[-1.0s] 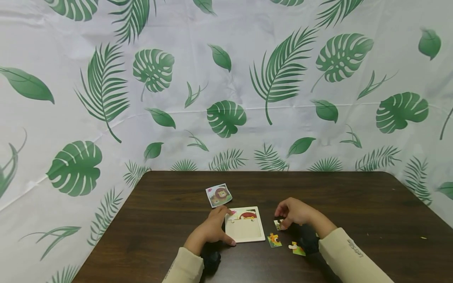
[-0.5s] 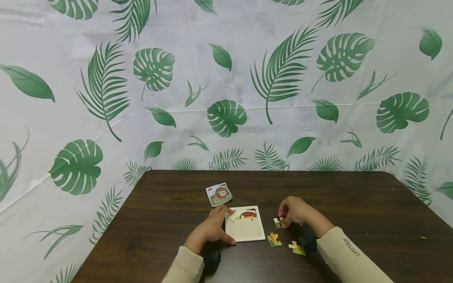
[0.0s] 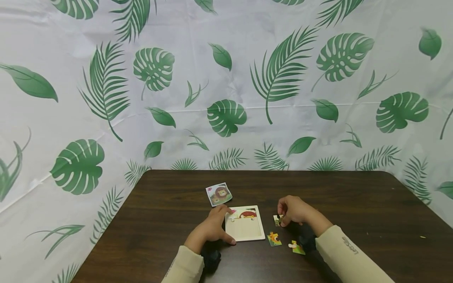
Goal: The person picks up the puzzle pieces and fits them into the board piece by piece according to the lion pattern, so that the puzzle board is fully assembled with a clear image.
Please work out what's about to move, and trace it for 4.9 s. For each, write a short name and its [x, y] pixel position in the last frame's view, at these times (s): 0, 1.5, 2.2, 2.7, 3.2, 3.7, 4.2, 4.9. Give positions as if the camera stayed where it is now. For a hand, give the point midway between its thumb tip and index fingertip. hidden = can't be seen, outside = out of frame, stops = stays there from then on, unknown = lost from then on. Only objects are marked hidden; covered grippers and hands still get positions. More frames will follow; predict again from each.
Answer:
green, white and orange puzzle piece (lion tail): [278, 220] [244, 221] [236, 225] stops
right hand: [283, 219] [248, 217] [239, 220] stops

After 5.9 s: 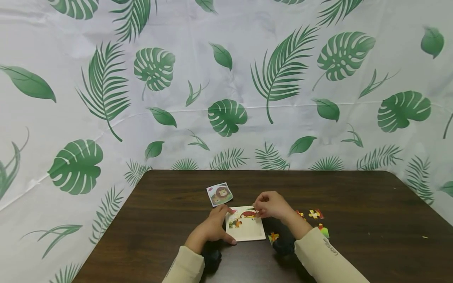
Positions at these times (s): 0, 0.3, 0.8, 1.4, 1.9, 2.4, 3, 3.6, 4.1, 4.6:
red and orange puzzle piece (lion mane): [301, 215] [301, 215] [301, 215] [300, 218] [298, 215] [299, 215] [297, 213] [294, 210] [286, 211] [271, 212]
right hand: [257, 205] [269, 201] [287, 200] [297, 211] [298, 216] [300, 218] [297, 217] [293, 211] [288, 207] [273, 207]

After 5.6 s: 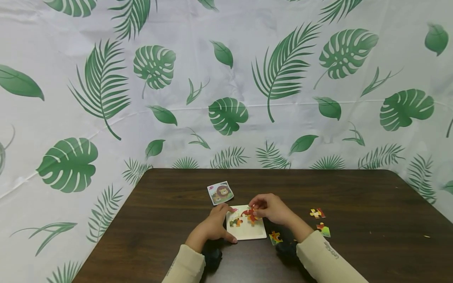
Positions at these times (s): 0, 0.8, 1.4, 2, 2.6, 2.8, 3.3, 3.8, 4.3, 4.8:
red and orange puzzle piece (lion mane): [253, 216] [246, 220] stops
right hand: [254, 210] [247, 214] [246, 215] [247, 216] [247, 217] [247, 216] [245, 214] [260, 208] [285, 203] [301, 206]

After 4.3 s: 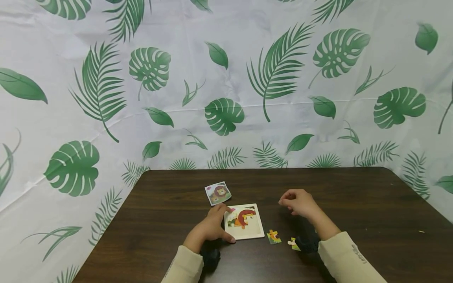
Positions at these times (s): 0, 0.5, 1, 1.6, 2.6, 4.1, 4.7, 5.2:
yellow and red puzzle piece (lion face): [313, 211] [313, 211] [311, 211] [311, 209] [301, 207] [263, 210] [255, 212] [251, 216]
right hand: [282, 202] [298, 205] [309, 209] [314, 211] [303, 209] [266, 208] [258, 210] [253, 212]

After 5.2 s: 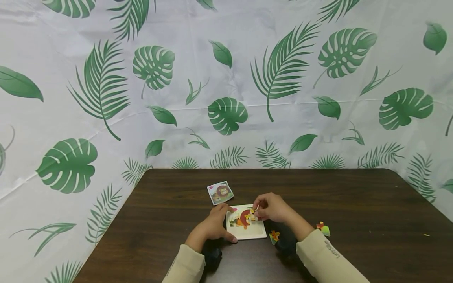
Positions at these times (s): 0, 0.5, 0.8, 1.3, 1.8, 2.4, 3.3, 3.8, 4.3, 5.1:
right hand: [256, 212] [255, 215] [255, 215] [255, 216] [255, 216] [255, 215] [256, 216] [255, 216] [264, 212] [276, 235]

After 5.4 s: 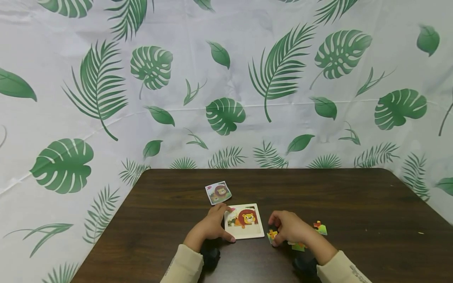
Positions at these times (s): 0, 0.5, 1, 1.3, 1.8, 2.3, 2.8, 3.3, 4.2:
green and orange corner puzzle piece: [273, 236] [273, 235] [274, 235] [275, 235] [270, 232] [262, 229] [247, 226] [239, 225] [235, 228]
right hand: [274, 235] [275, 236] [275, 236] [276, 235] [271, 227] [262, 223] [248, 220] [242, 221] [236, 223]

